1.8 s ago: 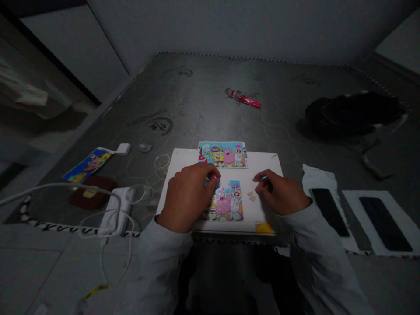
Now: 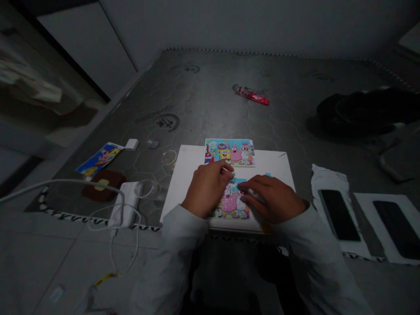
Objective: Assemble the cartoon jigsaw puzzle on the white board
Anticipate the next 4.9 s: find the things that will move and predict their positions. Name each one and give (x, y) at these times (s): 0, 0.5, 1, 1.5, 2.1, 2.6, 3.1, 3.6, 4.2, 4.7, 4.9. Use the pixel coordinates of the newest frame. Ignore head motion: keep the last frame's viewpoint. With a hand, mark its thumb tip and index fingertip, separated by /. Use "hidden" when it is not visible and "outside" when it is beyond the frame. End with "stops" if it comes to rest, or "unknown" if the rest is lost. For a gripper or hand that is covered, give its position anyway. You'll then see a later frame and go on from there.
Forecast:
small blue jigsaw piece: (268, 176) (268, 176) (268, 176) (267, 177) (266, 178) (247, 181) (241, 182) (236, 169) (233, 179) (230, 181) (229, 181)
left hand: (232, 174)/(234, 173) (232, 176)/(233, 177) (232, 178)/(232, 178) (224, 172)/(225, 168) (222, 170)/(222, 168) (244, 176)/(242, 179) (242, 173)/(245, 167) (234, 173)/(234, 172) (229, 176)/(233, 175) (229, 178)/(229, 178) (229, 179)/(228, 179)
right hand: (246, 195)/(240, 187) (247, 201)/(237, 190) (248, 200)/(237, 188) (256, 185)/(251, 174) (265, 180)/(264, 176) (249, 181)/(254, 177) (244, 185)/(258, 180) (246, 182)/(246, 175) (241, 188)/(237, 182) (240, 190)/(232, 183) (240, 191)/(231, 184)

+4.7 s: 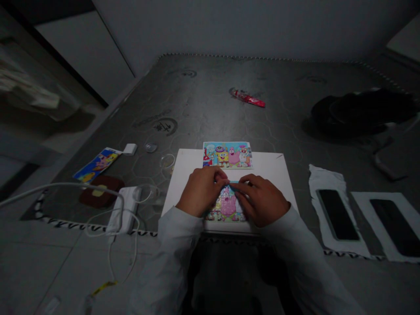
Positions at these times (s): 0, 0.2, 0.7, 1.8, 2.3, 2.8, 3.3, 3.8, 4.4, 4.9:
cartoon jigsaw puzzle: (224, 201) (224, 201) (224, 201) (224, 201) (224, 201) (224, 201) (224, 196) stops
left hand: (227, 181)/(227, 180) (227, 182)/(227, 182) (222, 177)/(221, 178) (188, 165)/(189, 173) (201, 170)/(195, 169) (205, 186)/(202, 177) (208, 195)/(208, 180) stops
right hand: (238, 193)/(230, 186) (238, 194)/(230, 187) (238, 191)/(230, 184) (250, 174)/(254, 184) (232, 190)/(246, 194) (237, 185)/(246, 184) (240, 181)/(245, 175) (241, 180)/(243, 173) stops

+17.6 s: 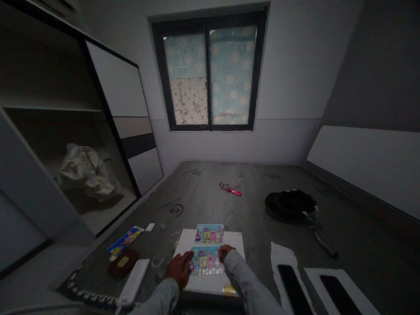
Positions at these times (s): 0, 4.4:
left hand: (186, 263)/(192, 254) (195, 264)/(193, 258)

